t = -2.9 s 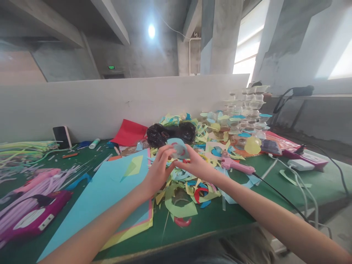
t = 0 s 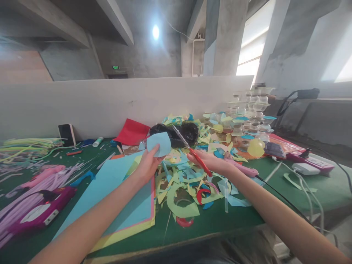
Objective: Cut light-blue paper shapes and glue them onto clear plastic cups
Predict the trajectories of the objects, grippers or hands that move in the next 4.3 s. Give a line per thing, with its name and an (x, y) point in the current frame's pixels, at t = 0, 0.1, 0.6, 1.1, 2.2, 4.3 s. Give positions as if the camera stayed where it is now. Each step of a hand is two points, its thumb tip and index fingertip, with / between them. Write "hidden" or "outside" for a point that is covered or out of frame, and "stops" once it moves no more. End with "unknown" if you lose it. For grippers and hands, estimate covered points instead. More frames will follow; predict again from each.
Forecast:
small light-blue paper piece: (159, 144) (161, 145) (161, 145) (162, 146) (165, 149) (162, 148)
left hand: (161, 145)/(160, 140) (162, 146)/(161, 140) (165, 148)/(163, 142) (166, 147)/(165, 143) (170, 149)/(171, 147) (163, 147)/(164, 151)

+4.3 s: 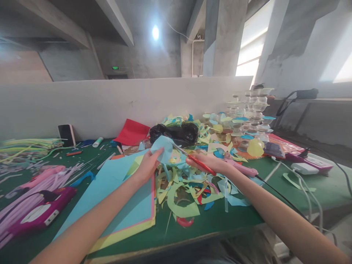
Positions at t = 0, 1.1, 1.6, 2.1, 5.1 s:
red-handled scissors: (191, 158) (191, 156) (192, 158) (192, 159) (194, 150)
right hand: (184, 161)/(197, 166) (186, 162)/(196, 169) (188, 158)/(190, 167) (186, 157)/(193, 169) (187, 154)/(199, 163)

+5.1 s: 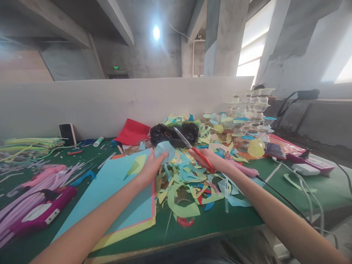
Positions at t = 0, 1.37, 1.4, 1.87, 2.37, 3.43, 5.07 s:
red-handled scissors: (194, 150) (191, 154) (191, 154) (193, 163) stops
right hand: (187, 154)/(200, 163) (184, 159)/(200, 165) (184, 159)/(200, 165) (184, 166)/(197, 165) stops

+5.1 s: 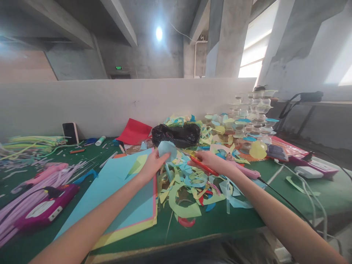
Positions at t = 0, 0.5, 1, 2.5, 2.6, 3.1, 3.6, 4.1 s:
small light-blue paper piece: (167, 151) (167, 148) (171, 151) (167, 152) (168, 152) (170, 153) (171, 154) (179, 157)
left hand: (171, 153)/(171, 151) (168, 149)/(169, 146) (172, 152)/(172, 148) (170, 151)/(171, 148) (171, 151)/(172, 148) (173, 152)/(173, 148) (171, 151)/(173, 151) (181, 157)/(180, 155)
right hand: (185, 164)/(200, 166) (188, 165)/(200, 165) (187, 165)/(199, 167) (187, 163)/(198, 165) (187, 166)/(199, 167) (186, 158)/(200, 167) (196, 157)/(198, 160) (182, 160)/(183, 161)

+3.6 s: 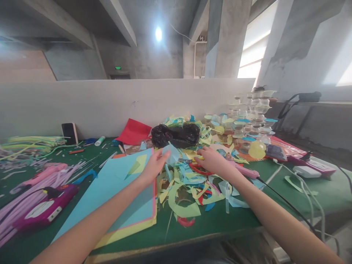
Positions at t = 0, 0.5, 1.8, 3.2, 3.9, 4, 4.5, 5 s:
small light-blue paper piece: (171, 154) (179, 157) (179, 156) (183, 157) (183, 156) (183, 157) (182, 161) (179, 126)
left hand: (170, 152)/(173, 151) (181, 157)/(180, 155) (177, 153)/(181, 156) (181, 156)/(181, 158) (180, 153)/(178, 163) (181, 152)/(177, 164) (178, 156)/(178, 169) (150, 161)/(158, 170)
right hand: (195, 157)/(198, 160) (182, 160)/(182, 161) (184, 158)/(183, 163) (187, 160)/(185, 163) (184, 157)/(187, 166) (185, 158)/(190, 168) (184, 159)/(191, 173) (182, 125)/(183, 134)

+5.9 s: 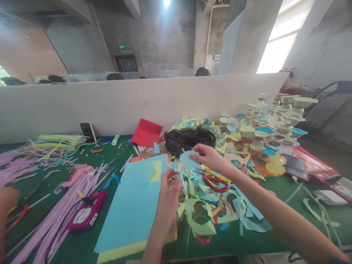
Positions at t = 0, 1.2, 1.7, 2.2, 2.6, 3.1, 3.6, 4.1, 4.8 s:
small light-blue paper piece: (190, 159) (202, 186) (201, 179) (196, 185) (197, 183) hidden hidden hidden hidden
light-blue paper triangle: (149, 173) (149, 173) (149, 173) (147, 171) (145, 176) (197, 175) (195, 176) (192, 182) (209, 202)
left hand: (179, 175)/(176, 171) (198, 185)/(196, 183) (197, 178)/(198, 179) (155, 175)/(148, 171) (140, 175)/(139, 174) (180, 185)/(186, 179) (181, 176)/(175, 169) (183, 171)/(182, 179) (200, 195)/(201, 192)
right hand: (189, 155)/(193, 157) (206, 174)/(209, 183) (205, 168)/(207, 178) (201, 179)/(204, 187) (213, 173)/(214, 180) (187, 181)/(187, 169) (192, 169)/(190, 170) (190, 171)/(185, 172) (210, 195)/(208, 199)

